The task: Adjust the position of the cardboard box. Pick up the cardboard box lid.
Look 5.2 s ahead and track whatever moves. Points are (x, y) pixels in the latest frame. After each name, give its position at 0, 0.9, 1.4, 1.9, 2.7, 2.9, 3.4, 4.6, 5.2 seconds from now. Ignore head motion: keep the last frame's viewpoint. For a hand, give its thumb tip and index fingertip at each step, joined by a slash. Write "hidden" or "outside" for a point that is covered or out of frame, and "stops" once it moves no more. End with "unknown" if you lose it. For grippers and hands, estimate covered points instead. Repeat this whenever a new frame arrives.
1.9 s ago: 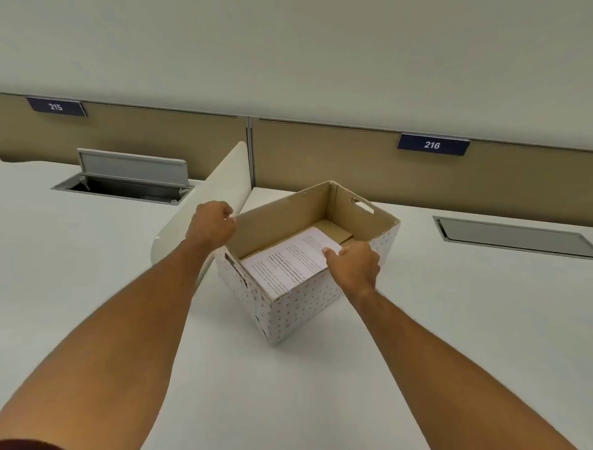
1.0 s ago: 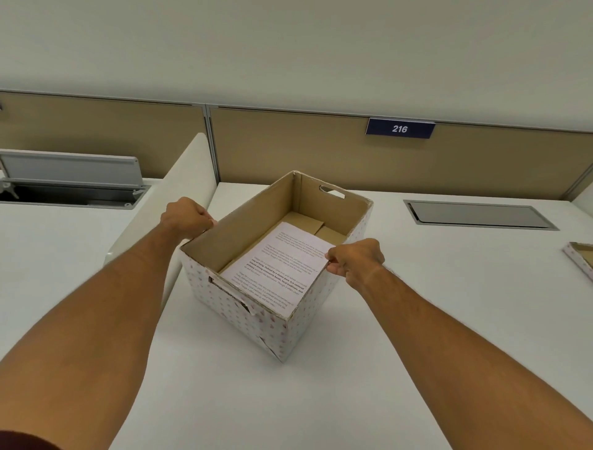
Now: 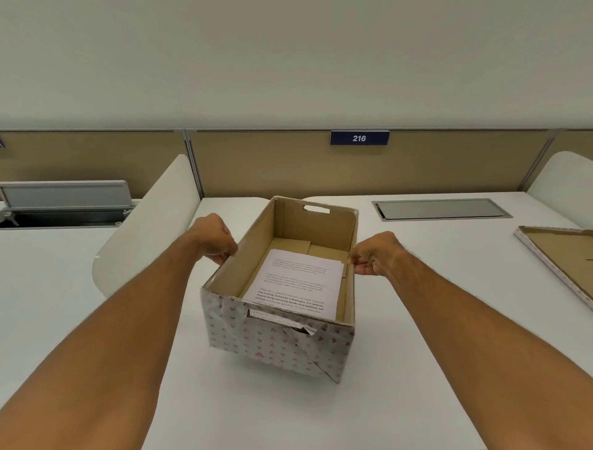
white patterned cardboard box: (284, 288) (429, 274) (430, 278) (443, 330) stops
heart-patterned cardboard box lid: (562, 259) (562, 259) (562, 259) (562, 259) (562, 259) (562, 259) (592, 295) (536, 246) (498, 234)
left hand: (235, 253)/(232, 252) (374, 256)/(367, 258) (378, 268)/(371, 270) (428, 244)/(390, 228) (585, 288)/(550, 239) (579, 292)/(544, 250) (561, 291)/(518, 262) (535, 263)/(539, 269) (521, 218)/(512, 219)
right hand: (353, 259)/(357, 258) (462, 235)/(471, 235) (462, 242)/(469, 242) (475, 238)/(482, 225) (575, 280)/outside (576, 281)/(591, 267) (579, 277)/(591, 274) outside outside

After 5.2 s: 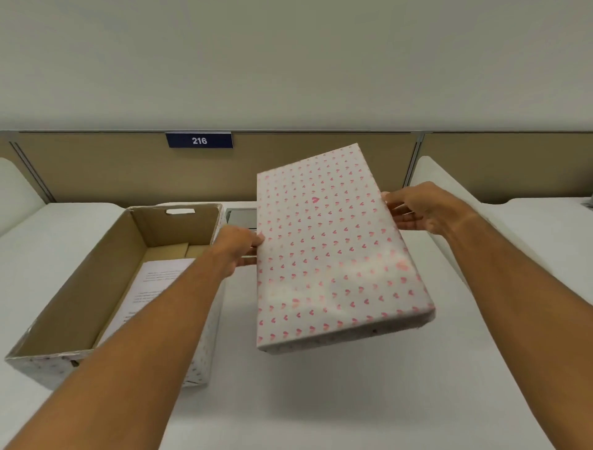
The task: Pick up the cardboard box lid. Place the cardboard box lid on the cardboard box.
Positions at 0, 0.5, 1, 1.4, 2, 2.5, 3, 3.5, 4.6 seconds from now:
white patterned cardboard box: (125, 292) (125, 292) (125, 292) (125, 292) (125, 292) (125, 292) (125, 292) (125, 292) (126, 376)
heart-patterned cardboard box lid: (334, 247) (233, 240) (43, 265) outside (18, 275) (53, 272) (73, 273) (69, 276) (88, 278)
left hand: (263, 235)/(262, 236) (178, 206)/(171, 206) (52, 229)/(50, 228) (64, 230)/(62, 231) (82, 248)/(77, 251) (85, 252)/(79, 255) (88, 260)/(82, 261) (82, 272)/(88, 255) (73, 275)/(71, 279)
right hand: (380, 199)/(383, 207) (304, 206)/(312, 209) (199, 223)/(205, 224) (196, 228)/(207, 229) (208, 243)/(218, 244) (205, 246)/(217, 246) (204, 249)/(217, 249) (185, 267)/(201, 255) (199, 263)/(206, 265)

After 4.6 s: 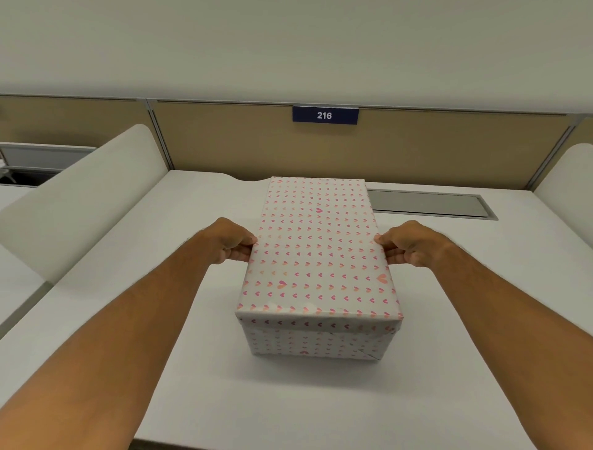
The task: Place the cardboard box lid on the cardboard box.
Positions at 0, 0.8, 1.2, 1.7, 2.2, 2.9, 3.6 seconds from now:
white patterned cardboard box: (317, 341) (287, 318) (222, 290) (157, 242) (154, 234) (153, 233) (148, 230)
heart-patterned cardboard box lid: (319, 248) (281, 225) (220, 208) (166, 178) (166, 176) (164, 174) (159, 172)
left hand: (257, 241)/(256, 244) (208, 224)/(210, 225) (153, 200)/(155, 202) (118, 171)/(121, 175) (122, 167)/(126, 172) (121, 169)/(122, 171) (134, 160)/(122, 150)
right hand: (371, 242)/(376, 244) (331, 210)/(336, 213) (270, 192)/(273, 195) (209, 171)/(212, 172) (205, 170)/(208, 170) (202, 169)/(207, 170) (188, 163)/(210, 158)

